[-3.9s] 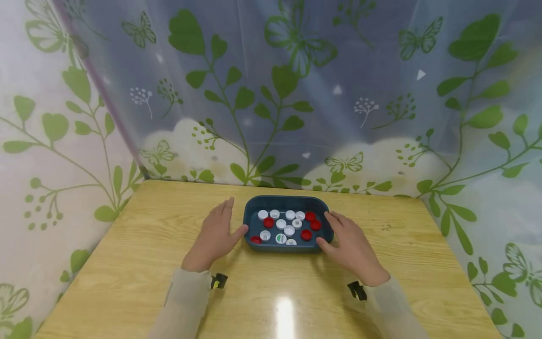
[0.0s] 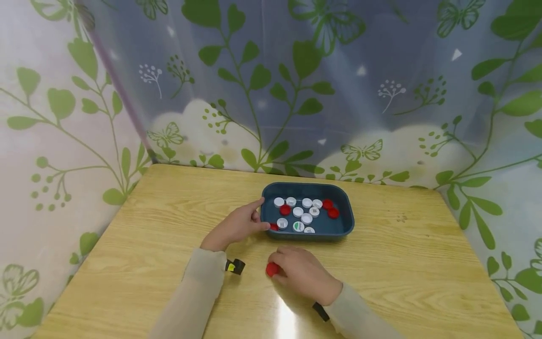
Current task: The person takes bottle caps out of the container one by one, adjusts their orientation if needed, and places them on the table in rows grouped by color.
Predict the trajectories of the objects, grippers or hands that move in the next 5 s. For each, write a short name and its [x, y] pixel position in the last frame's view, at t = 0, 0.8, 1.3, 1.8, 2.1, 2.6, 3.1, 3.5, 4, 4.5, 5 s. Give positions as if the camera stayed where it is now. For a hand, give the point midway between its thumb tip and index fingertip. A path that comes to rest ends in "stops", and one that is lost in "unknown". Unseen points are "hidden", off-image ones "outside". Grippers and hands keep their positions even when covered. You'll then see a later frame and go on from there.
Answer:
red bottle cap: [334, 213] [334, 213] [334, 213] [333, 213] [332, 212] [331, 208] [341, 197] [292, 261] [290, 271] stops
right hand: [273, 266] [271, 268] [296, 224] [329, 212] [327, 211] [325, 206] [330, 196] [288, 257] [286, 265] stops

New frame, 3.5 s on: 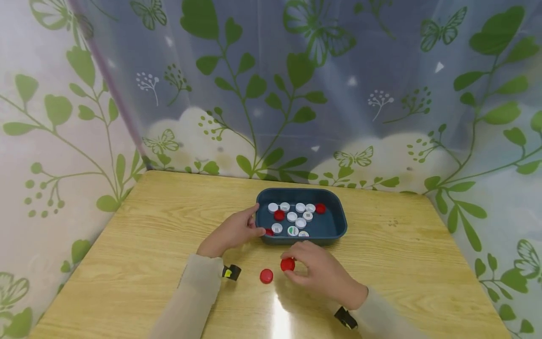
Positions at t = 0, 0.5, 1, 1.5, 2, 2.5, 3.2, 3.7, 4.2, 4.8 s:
red bottle cap: [287, 265] [285, 275] stops
right hand: [283, 261] [282, 270] [281, 271] [280, 271] [281, 271] [313, 214] [317, 212] [315, 215] [314, 214] [317, 202]

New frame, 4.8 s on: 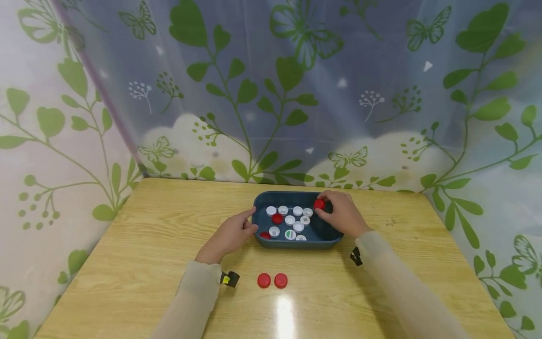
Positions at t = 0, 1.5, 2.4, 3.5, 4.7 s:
red bottle cap: [319, 203] [301, 280] stops
right hand: [313, 204] [298, 275] [298, 277] [298, 240] [277, 216]

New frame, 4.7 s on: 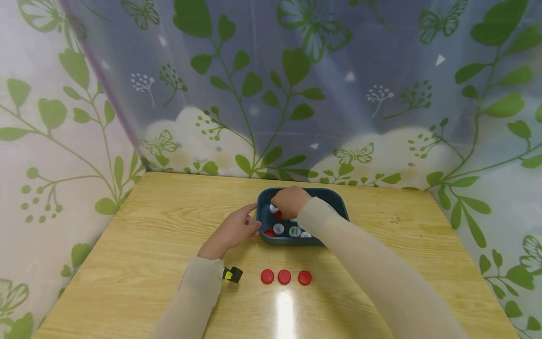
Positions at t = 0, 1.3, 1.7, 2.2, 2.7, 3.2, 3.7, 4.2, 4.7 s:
red bottle cap: [279, 215] [304, 211] [335, 231] [324, 273] [324, 277] stops
right hand: [281, 212] [301, 209] [331, 232] [320, 269] [319, 275] [320, 275] [314, 247] [275, 216] [271, 225]

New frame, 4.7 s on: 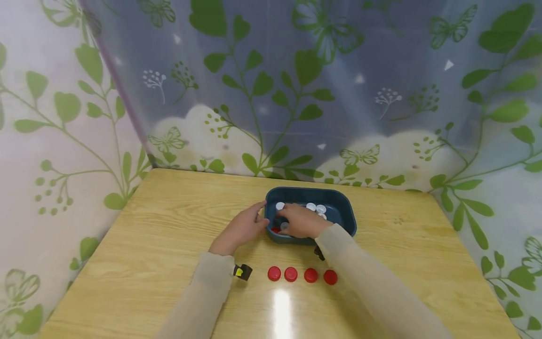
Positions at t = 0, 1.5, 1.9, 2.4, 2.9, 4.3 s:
red bottle cap: [276, 229] [345, 247] [369, 254] [370, 269] [365, 276] [353, 274]
right hand: [277, 224] [338, 246] [362, 254] [357, 264] [349, 268] [344, 275]

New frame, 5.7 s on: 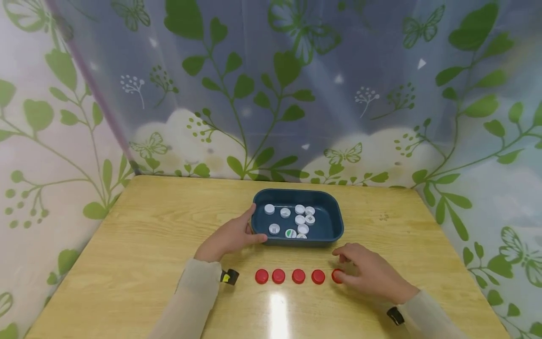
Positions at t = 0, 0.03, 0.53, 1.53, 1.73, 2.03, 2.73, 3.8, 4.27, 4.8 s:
white bottle cap: [303, 229] [303, 229] [303, 229] [301, 226] [302, 226] [302, 223] [305, 215] [277, 334] [273, 338] outside
right hand: [330, 259] [330, 256] [312, 220] [300, 222] [297, 225] [297, 220] [298, 213] [269, 302] unknown

